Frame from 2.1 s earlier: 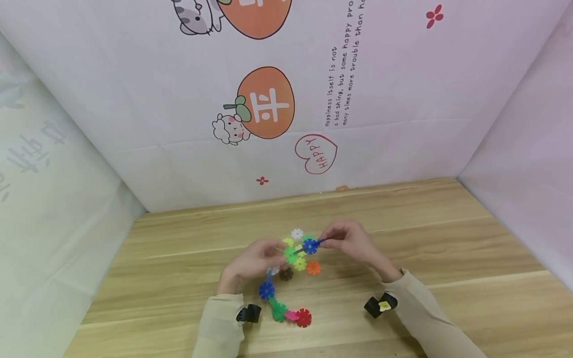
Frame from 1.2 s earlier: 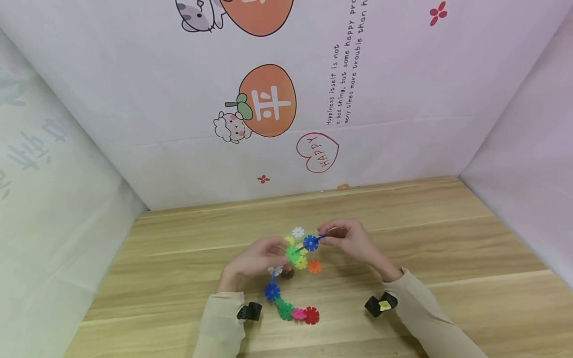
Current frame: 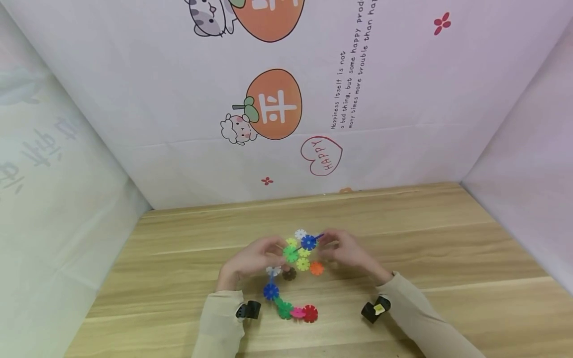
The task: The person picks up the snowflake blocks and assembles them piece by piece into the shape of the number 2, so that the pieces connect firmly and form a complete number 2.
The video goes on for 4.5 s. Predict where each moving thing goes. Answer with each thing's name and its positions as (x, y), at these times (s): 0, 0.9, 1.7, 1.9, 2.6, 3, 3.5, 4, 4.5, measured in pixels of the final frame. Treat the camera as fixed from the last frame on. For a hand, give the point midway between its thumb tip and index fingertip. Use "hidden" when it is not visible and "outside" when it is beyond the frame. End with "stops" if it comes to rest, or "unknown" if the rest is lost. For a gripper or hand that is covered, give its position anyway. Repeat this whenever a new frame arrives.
orange snowflake block: (317, 268) (317, 268) (316, 267) (317, 267) (321, 268) (333, 245) (332, 235) stops
right hand: (324, 248) (318, 264) (318, 270) (318, 270) (323, 264) (336, 243) (337, 232) stops

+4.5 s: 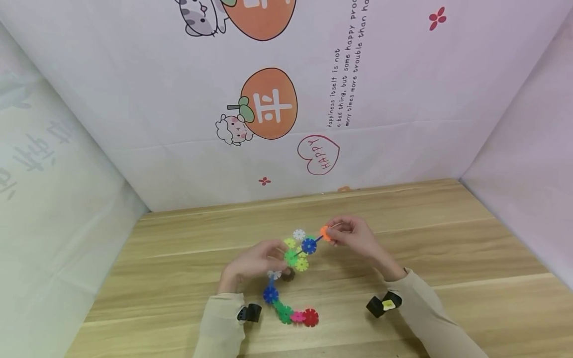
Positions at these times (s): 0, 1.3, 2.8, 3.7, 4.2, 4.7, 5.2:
multicolored chain of snowflake blocks: (275, 273) (292, 299) (292, 311) (292, 311) (292, 313) (294, 307) (299, 300)
orange snowflake block: (327, 234) (322, 236) (316, 242) (317, 242) (322, 244) (324, 241) (326, 239)
left hand: (296, 260) (321, 261) (323, 255) (325, 254) (325, 256) (321, 265) (304, 305)
right hand: (332, 231) (326, 232) (322, 239) (320, 239) (320, 248) (322, 247) (325, 243)

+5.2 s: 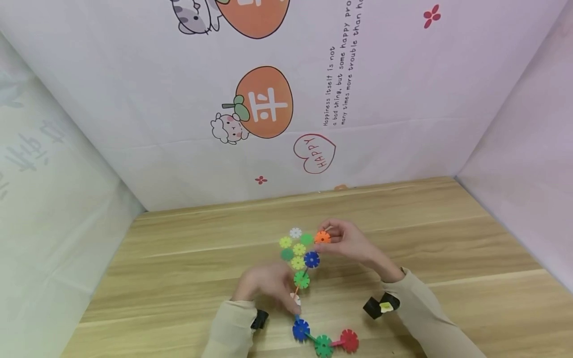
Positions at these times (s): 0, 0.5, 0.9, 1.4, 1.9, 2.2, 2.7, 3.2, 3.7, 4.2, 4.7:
multicolored chain of snowflake blocks: (295, 299) (298, 288) (294, 271) (291, 265) (279, 241) (277, 235) (285, 241) (296, 245) (301, 238) (318, 212) (306, 200)
orange snowflake block: (322, 238) (332, 229) (337, 222) (342, 219) (345, 222) (345, 233) (340, 275) (335, 288) (332, 287) (329, 272) (315, 262)
left hand: (301, 304) (307, 293) (306, 280) (305, 268) (287, 247) (282, 240) (288, 242) (299, 245) (301, 240) (315, 258) (323, 251)
right hand: (321, 242) (331, 234) (336, 227) (339, 223) (338, 225) (336, 235) (325, 249) (310, 256) (311, 251) (323, 225) (312, 213)

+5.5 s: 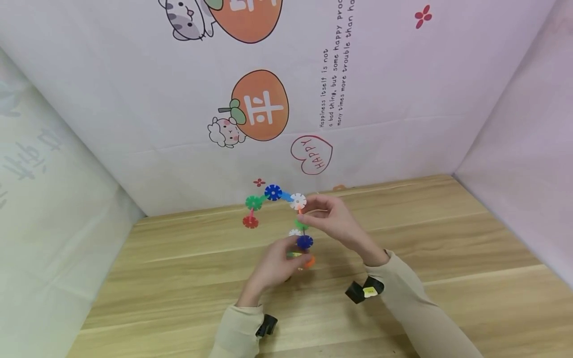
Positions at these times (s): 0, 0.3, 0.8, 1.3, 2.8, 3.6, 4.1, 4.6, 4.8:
multicolored chain of snowflake blocks: (298, 201) (297, 202) (296, 204) (297, 208) (281, 200) stops
orange snowflake block: (307, 262) (307, 262) (306, 265) (307, 269) (289, 262) stops
left hand: (317, 249) (316, 247) (316, 249) (314, 245) (298, 239) stops
right hand: (304, 214) (302, 215) (302, 217) (301, 219) (311, 223) (311, 239) (315, 238) (309, 241) (306, 246)

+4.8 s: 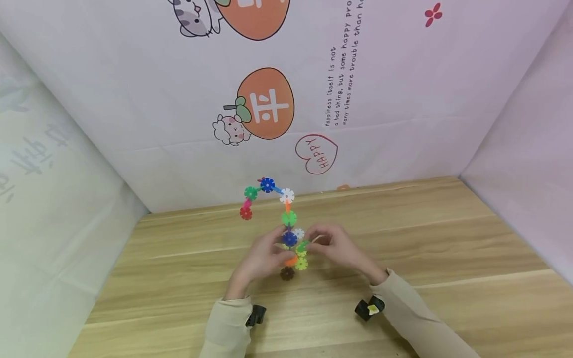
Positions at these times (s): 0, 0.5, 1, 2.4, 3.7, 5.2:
multicolored chain of snowflake blocks: (286, 196) (286, 195) (286, 195) (289, 193) (289, 184) (290, 184)
orange snowflake block: (291, 261) (292, 261) (293, 262) (296, 255) (297, 247) (297, 247)

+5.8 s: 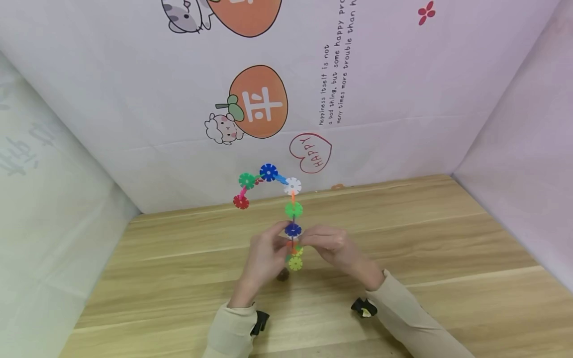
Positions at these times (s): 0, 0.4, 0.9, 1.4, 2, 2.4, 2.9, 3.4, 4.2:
multicolored chain of snowflake blocks: (293, 186) (276, 178) (276, 178) (277, 179) (280, 179) (274, 178) (271, 178) (267, 179) (272, 179)
orange snowflake block: (293, 248) (290, 241) (291, 240) (291, 240) (295, 242) (292, 238) (290, 238) (287, 239) (284, 240)
light green snowflake block: (298, 245) (296, 242) (300, 235) (300, 234) (301, 234) (300, 233) (301, 232) (299, 231) (296, 234)
right hand: (307, 242) (306, 239) (305, 235) stops

